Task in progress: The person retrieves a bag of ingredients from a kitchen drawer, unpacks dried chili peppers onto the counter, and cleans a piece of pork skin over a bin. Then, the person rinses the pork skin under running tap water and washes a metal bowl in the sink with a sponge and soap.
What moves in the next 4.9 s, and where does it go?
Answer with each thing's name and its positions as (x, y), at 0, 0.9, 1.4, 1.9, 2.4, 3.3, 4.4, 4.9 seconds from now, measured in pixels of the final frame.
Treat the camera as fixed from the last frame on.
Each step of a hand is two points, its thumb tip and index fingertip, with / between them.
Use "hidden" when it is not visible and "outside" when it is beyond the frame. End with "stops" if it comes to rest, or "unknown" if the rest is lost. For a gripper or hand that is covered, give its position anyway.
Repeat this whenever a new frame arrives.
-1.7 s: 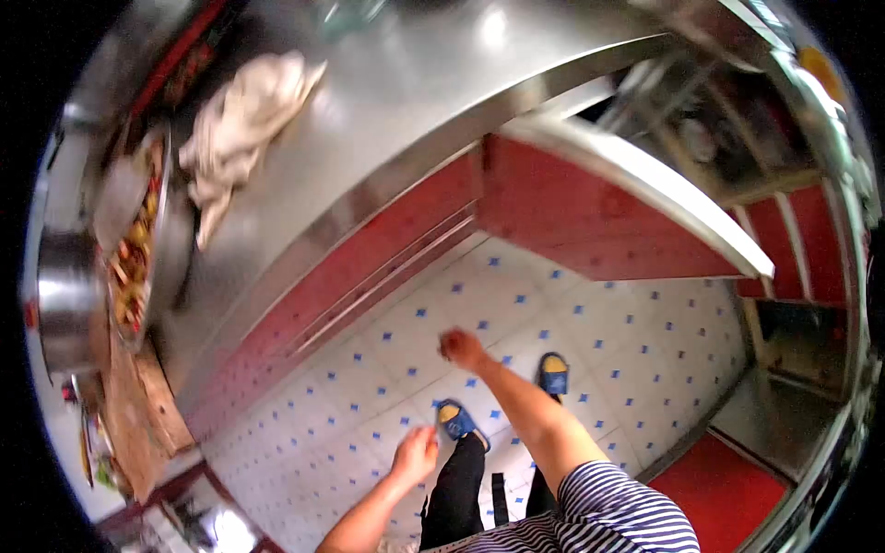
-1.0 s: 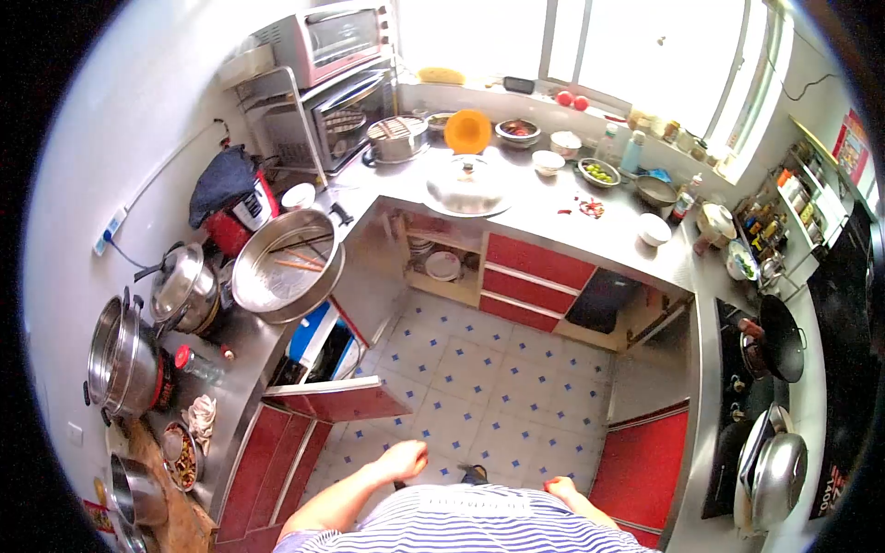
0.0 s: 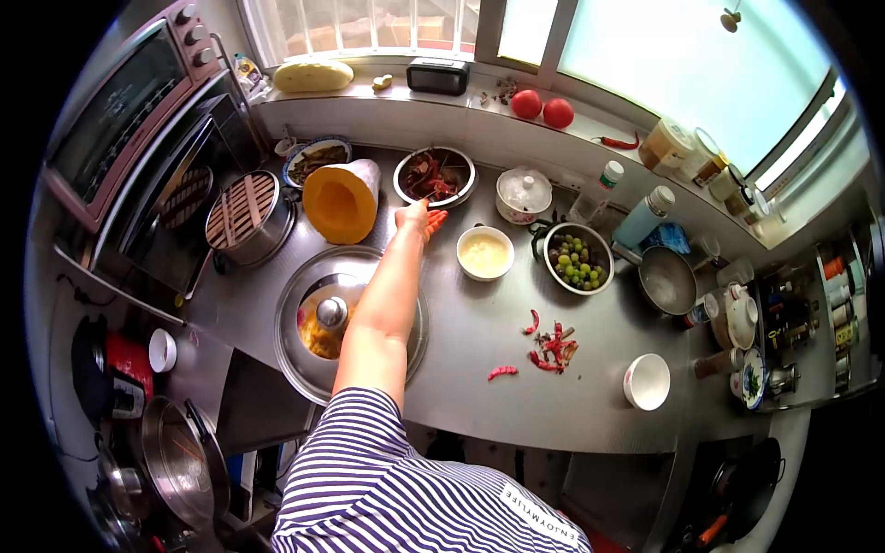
stainless steel bowl: (434, 177) (448, 204) (482, 377) (485, 377) (492, 370) (571, 471) outside hidden
brown tied cloth spice pouch: hidden hidden (495, 390) (500, 385) (504, 381) (585, 489) outside hidden
bunch of chili and herb stem scraps: (431, 176) (446, 200) (480, 374) (477, 376) (486, 369) (567, 467) outside hidden
dried red chili pepper: (503, 372) (499, 371) hidden hidden hidden (551, 387) hidden hidden
left hand: (426, 199)/(430, 205) (420, 232)/(424, 234) (449, 393)/(456, 388) (453, 396)/(463, 388) (461, 386)/(468, 381) (534, 467)/(545, 460) outside unknown
right hand: (550, 488)/(548, 488) (513, 380)/(509, 370) (546, 364)/(544, 349) (493, 391)/(495, 366) (524, 391)/(524, 380) (594, 496)/(599, 495) unknown

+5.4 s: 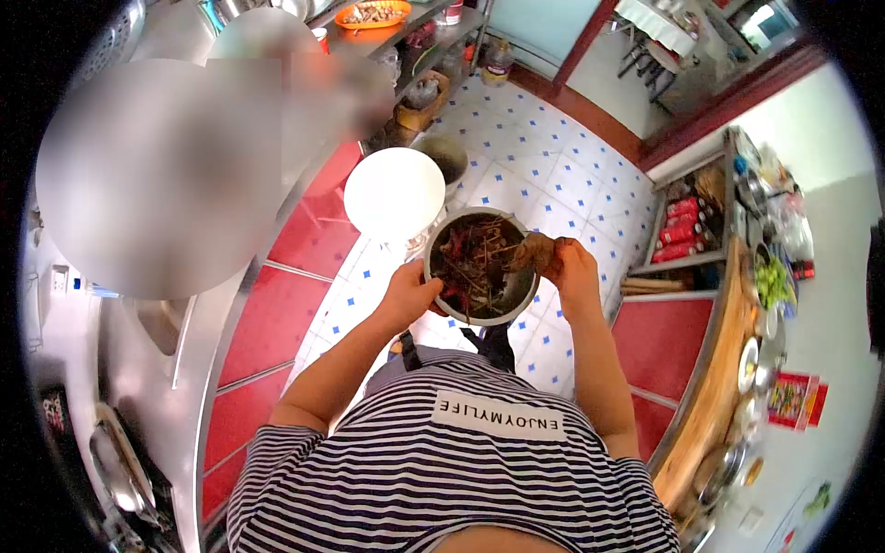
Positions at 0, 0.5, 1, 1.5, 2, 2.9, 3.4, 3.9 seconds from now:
stainless steel bowl: (481, 265) (512, 162) (439, 152) (432, 156) (423, 158) (403, 99) (162, 284) (189, 304)
brown tied cloth spice pouch: (535, 254) (570, 146) (533, 138) (521, 147) (511, 150) (514, 83) (366, 130) (251, 163)
bunch of chili and herb stem scraps: (476, 263) (511, 158) (440, 151) hidden hidden hidden hidden hidden
left hand: (438, 281)/(447, 270) (497, 175)/(496, 176) (435, 155)/(429, 159) (425, 152)/(420, 153) (424, 158)/(420, 158) (410, 127)/(403, 127) (167, 293)/(174, 300) (184, 317)/(185, 323)
right hand: (561, 245)/(547, 242) (582, 137)/(573, 138) (542, 130)/(537, 131) (526, 143)/(523, 143) (519, 147)/(515, 147) (517, 72)/(510, 80) (368, 109)/(358, 123) (251, 142)/(246, 156)

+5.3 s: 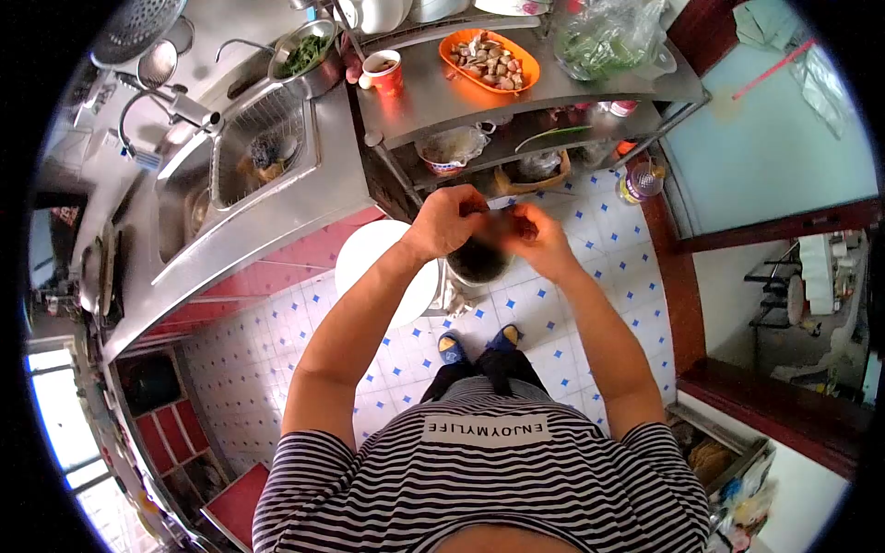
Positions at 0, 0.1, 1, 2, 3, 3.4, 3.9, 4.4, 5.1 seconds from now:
brown tied cloth spice pouch: (498, 225) (499, 228) (536, 226) (524, 252) (537, 240) (531, 249) (515, 234) (492, 248) (488, 257)
left hand: (480, 219)/(483, 210) (480, 222)/(480, 217) (547, 236)/(533, 224) (532, 258)/(526, 247) (527, 253)/(520, 238) (517, 252)/(515, 236) (507, 239)/(499, 234) (490, 253)/(486, 252) (484, 263)/(483, 259)
right hand: (503, 240)/(502, 216) (499, 246)/(505, 220) (540, 208)/(539, 218) (541, 231)/(545, 242) (552, 231)/(545, 219) (542, 231)/(535, 223) (521, 228)/(516, 220) (496, 244)/(493, 239) (492, 251)/(487, 247)

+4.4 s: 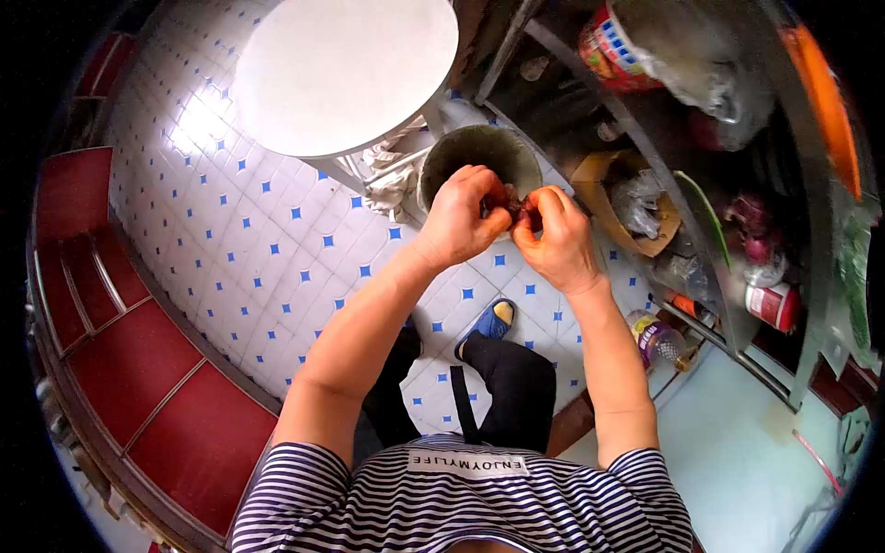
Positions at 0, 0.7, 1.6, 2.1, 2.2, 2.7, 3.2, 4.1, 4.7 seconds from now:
brown tied cloth spice pouch: (513, 210) (482, 206) (495, 219) (492, 210) (490, 209) (492, 216) (492, 210) (509, 210) (508, 204)
left hand: (501, 213)/(497, 202) (469, 206)/(473, 200) (492, 210)/(489, 210) (497, 216)/(500, 204) (496, 215)/(500, 205) (496, 210)/(497, 208) (497, 204)/(501, 200) (496, 215)/(496, 204) (494, 209)/(489, 201)
right hand: (525, 215)/(534, 205) (495, 208)/(498, 197) (514, 216)/(516, 208) (516, 209)/(516, 203) (519, 210)/(516, 205) (512, 206)/(517, 199) (526, 198)/(526, 191) (521, 208)/(522, 208) (521, 207)/(524, 205)

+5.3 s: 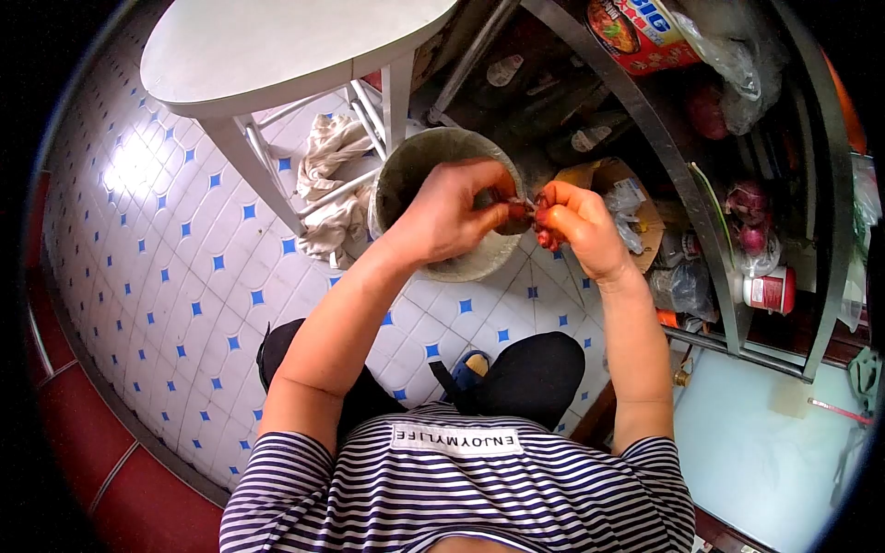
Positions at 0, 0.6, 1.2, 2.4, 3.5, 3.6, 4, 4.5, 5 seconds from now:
left hand: (516, 215)/(508, 197) (506, 182)/(499, 179) (507, 216)/(512, 197) (513, 210)/(509, 180) (509, 204)/(501, 186) (511, 206)/(503, 189) (511, 210)/(508, 196) (508, 213)/(510, 196) (507, 227)/(503, 217)
right hand: (546, 213)/(539, 218) (524, 212)/(526, 203) (537, 210)/(532, 215) (543, 191)/(542, 192) (532, 209)/(532, 204) (534, 207)/(533, 206) (533, 209)/(539, 203) (531, 212)/(534, 210) (524, 222)/(534, 218)

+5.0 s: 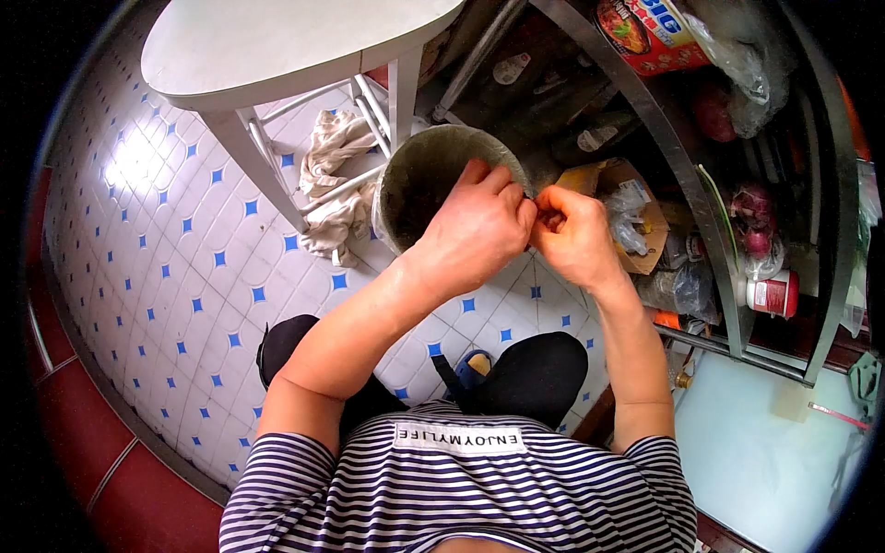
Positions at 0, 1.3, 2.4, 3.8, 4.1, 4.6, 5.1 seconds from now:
brown tied cloth spice pouch: hidden (534, 201) (518, 211) (539, 199) (536, 202) (533, 206) (527, 205)
left hand: (515, 226)/(511, 217) (515, 217)/(520, 196) (510, 215)/(509, 211) (515, 221)/(517, 209) (523, 228)/(516, 220) (511, 216)/(512, 193) (511, 216)/(515, 194)
right hand: (532, 222)/(541, 218) (549, 211)/(556, 205) (541, 212)/(546, 196) (538, 215)/(548, 208) (536, 222)/(549, 216) (548, 214)/(549, 208) (543, 215)/(550, 207)

